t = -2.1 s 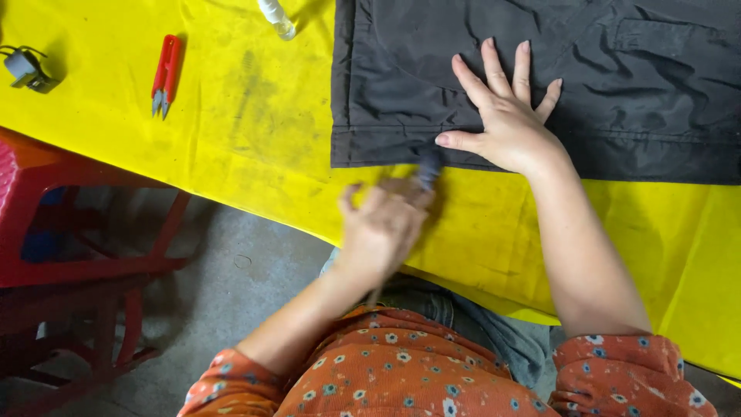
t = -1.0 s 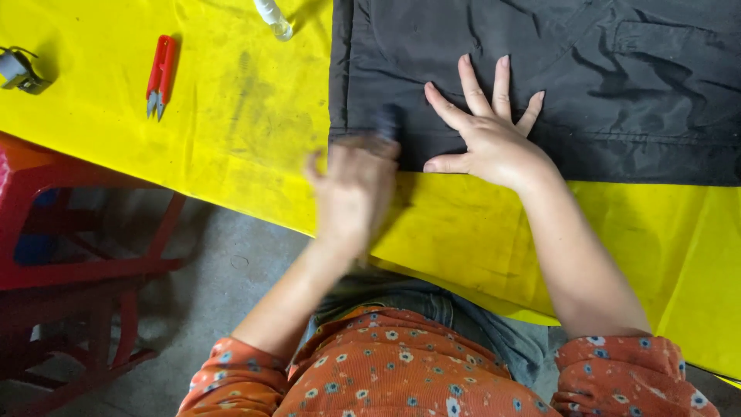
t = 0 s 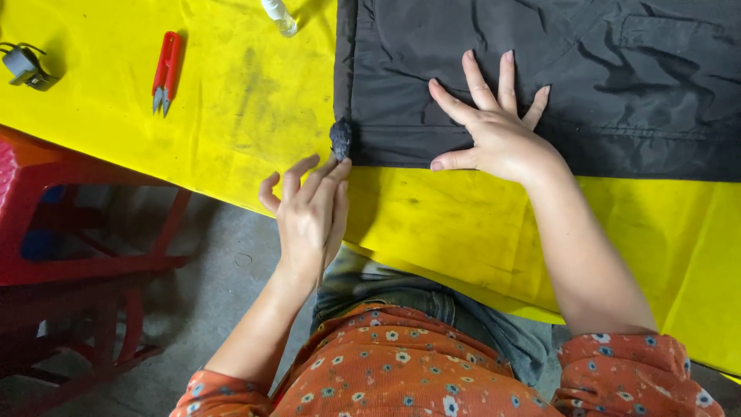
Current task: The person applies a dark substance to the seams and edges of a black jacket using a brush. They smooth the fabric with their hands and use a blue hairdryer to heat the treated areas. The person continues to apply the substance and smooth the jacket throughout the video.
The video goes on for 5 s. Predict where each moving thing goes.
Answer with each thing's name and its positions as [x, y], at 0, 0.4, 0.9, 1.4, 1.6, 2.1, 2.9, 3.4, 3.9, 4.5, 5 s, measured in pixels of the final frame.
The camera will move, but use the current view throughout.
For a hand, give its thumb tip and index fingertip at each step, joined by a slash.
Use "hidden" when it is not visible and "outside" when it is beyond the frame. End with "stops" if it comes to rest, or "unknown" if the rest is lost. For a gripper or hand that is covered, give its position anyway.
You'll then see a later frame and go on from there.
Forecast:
wooden stick brush with dark cloth tip: [340, 141] [355, 145] [340, 123] [343, 145] [359, 132] [315, 121] [363, 128] [470, 143] [508, 155] [462, 161] [454, 158]
black jacket: [541, 80] [541, 80] [541, 80] [541, 80] [541, 80] [541, 80] [549, 58] [564, 73] [583, 83] [583, 83] [581, 90]
left hand: [345, 179]/[353, 164] [354, 187]/[365, 172] [340, 158]/[348, 143] [341, 179]/[349, 164] [361, 176]/[371, 158] [308, 158]/[322, 142] [344, 170]/[356, 153] [441, 178]/[450, 166] [484, 181]/[495, 171] [425, 183]/[435, 175] [419, 164]/[429, 164]
right hand: [438, 169]/[432, 83] [439, 170]/[431, 84] [439, 169]/[431, 85] [440, 172]/[430, 85] [443, 172]/[430, 86] [471, 140]/[465, 77] outside [670, 72]/[704, 30] [533, 152]/[505, 123] [504, 178]/[496, 148] [498, 160]/[497, 156]

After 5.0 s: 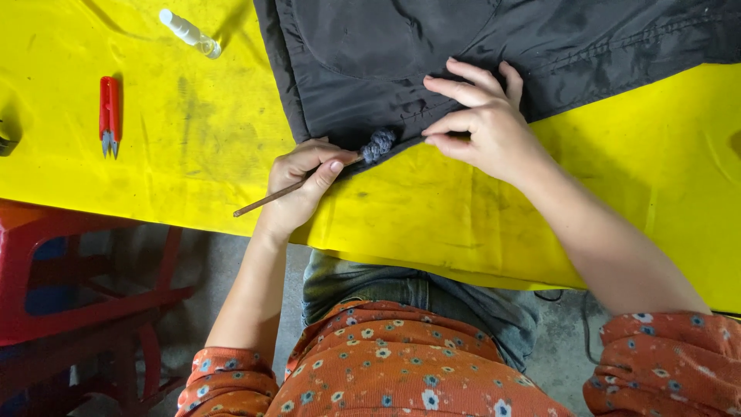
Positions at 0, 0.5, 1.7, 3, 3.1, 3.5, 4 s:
wooden stick brush with dark cloth tip: [375, 148] [375, 143] [379, 124] [317, 119] [317, 121] [326, 123] [263, 120]
black jacket: [492, 56] [499, 53] [496, 35] [489, 30] [490, 27] [485, 21] [479, 29]
left hand: [340, 161]/[354, 158] [343, 159]/[354, 156] [367, 180]/[374, 149] [319, 168]/[324, 144] [322, 169]/[325, 142] [318, 180]/[335, 149] [281, 168]/[269, 146]
right hand: [430, 140]/[427, 136] [428, 116]/[437, 133] [428, 96]/[435, 93] [440, 114]/[436, 105] [441, 114]/[435, 105] [441, 112]/[436, 104] [435, 121]/[425, 95]

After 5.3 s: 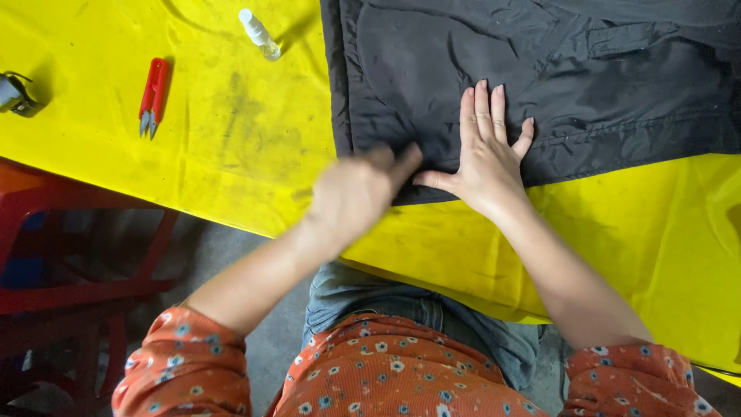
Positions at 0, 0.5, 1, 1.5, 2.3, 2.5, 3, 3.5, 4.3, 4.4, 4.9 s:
wooden stick brush with dark cloth tip: [426, 146] [363, 95] [393, 140] [371, 157] [361, 162] [363, 170] [383, 193] [365, 145] [445, 163] [402, 112] [417, 118]
left hand: [378, 167]/[404, 138] [332, 138]/[357, 105] [345, 174]/[379, 145] [327, 186]/[354, 159] [320, 198]/[343, 166] [329, 214]/[353, 182] [327, 217]/[357, 186] [331, 175]/[350, 147] [393, 187]/[424, 150] [366, 157]/[393, 121] [385, 161]/[412, 124]
right hand: [415, 178]/[469, 91] [414, 183]/[469, 91] [412, 184]/[470, 88] [413, 183]/[471, 87] [415, 184]/[471, 88] [415, 182]/[470, 86] [416, 184]/[470, 86] [415, 185]/[470, 87] [457, 191]/[508, 93] stops

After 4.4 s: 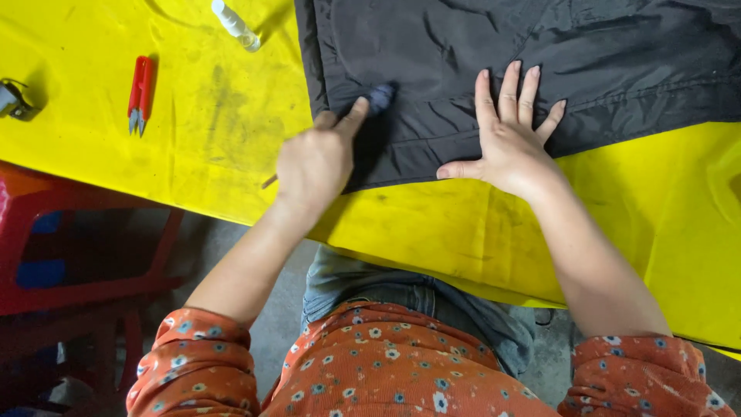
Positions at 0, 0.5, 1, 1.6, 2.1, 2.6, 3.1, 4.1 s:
wooden stick brush with dark cloth tip: [379, 98] [393, 104] [448, 150] [420, 94] [504, 136] [412, 126] [487, 115] [521, 100]
left hand: [346, 146]/[370, 108] [363, 149]/[388, 111] [402, 168]/[429, 137] [383, 127]/[396, 97] [448, 159]/[483, 126] [365, 158]/[403, 124] [437, 138]/[478, 110] [469, 123]/[509, 93]
right hand: [437, 176]/[486, 73] [436, 174]/[486, 72] [439, 173]/[486, 72] [436, 172]/[485, 72] [514, 134]/[557, 55] [509, 145]/[555, 55] [509, 146]/[560, 53] [538, 132]/[553, 52]

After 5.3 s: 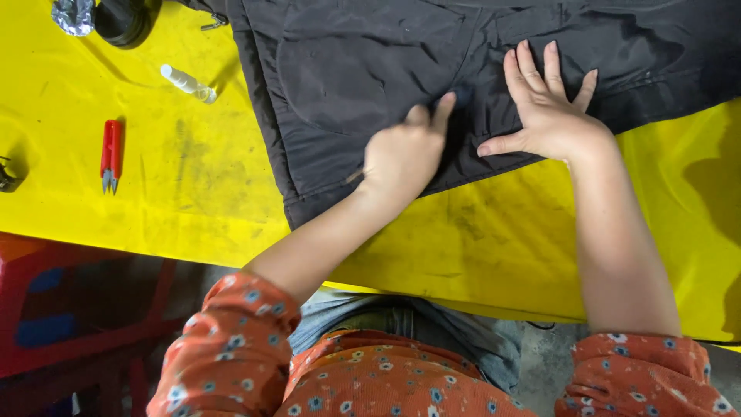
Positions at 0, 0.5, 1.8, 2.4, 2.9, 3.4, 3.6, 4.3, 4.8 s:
wooden stick brush with dark cloth tip: [456, 97] [420, 6] [446, 97] [466, 78] [470, 77] [450, 32] [445, 29] [462, 76] [468, 64]
left hand: [427, 128]/[451, 93] [402, 41]/[404, 5] [428, 128]/[447, 96] [444, 113]/[463, 81] [445, 107]/[465, 77] [419, 50]/[437, 24] [416, 46]/[433, 21] [439, 112]/[458, 79] [442, 102]/[460, 67]
right hand: [478, 152]/[511, 54] [492, 106]/[502, 54] [450, 120]/[473, 38] [462, 121]/[476, 35] [459, 125]/[479, 36] [453, 123]/[491, 29] [452, 121]/[497, 27] [456, 114]/[453, 50] [452, 114]/[459, 42]

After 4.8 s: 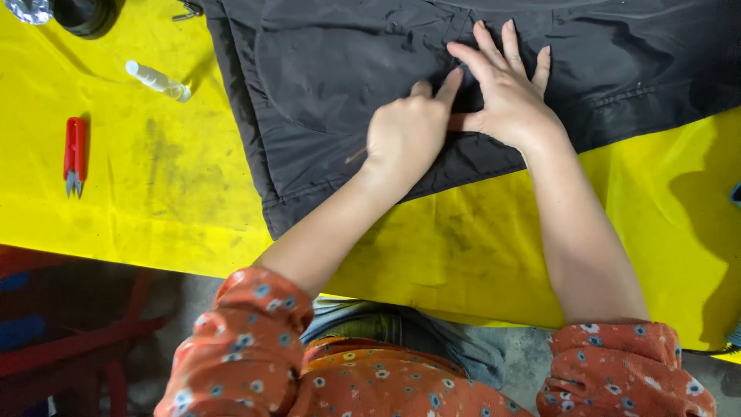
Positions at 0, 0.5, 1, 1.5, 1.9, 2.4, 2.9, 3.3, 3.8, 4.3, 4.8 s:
wooden stick brush with dark cloth tip: [462, 70] [464, 57] [466, 56] [471, 53] [451, 71] [403, 6] [377, 15] [376, 15] [371, 20] [325, 117] [394, 134]
left hand: [435, 108]/[454, 72] [433, 102]/[456, 63] [432, 101]/[454, 63] [438, 98]/[461, 63] [424, 108]/[441, 67] [379, 28]/[389, 2] [367, 17]/[384, 5] [369, 19]/[385, 8] [366, 19]/[359, 37] [299, 141]/[311, 107] [365, 167]/[384, 134]
right hand: [446, 122]/[454, 47] [443, 124]/[461, 40] [445, 124]/[468, 37] [450, 124]/[469, 36] [438, 129]/[472, 35] [468, 112]/[492, 34] [548, 38]/[540, 35] [519, 50]/[511, 47] [506, 52]/[505, 48] [372, 164]/[375, 65] [377, 169]/[378, 66]

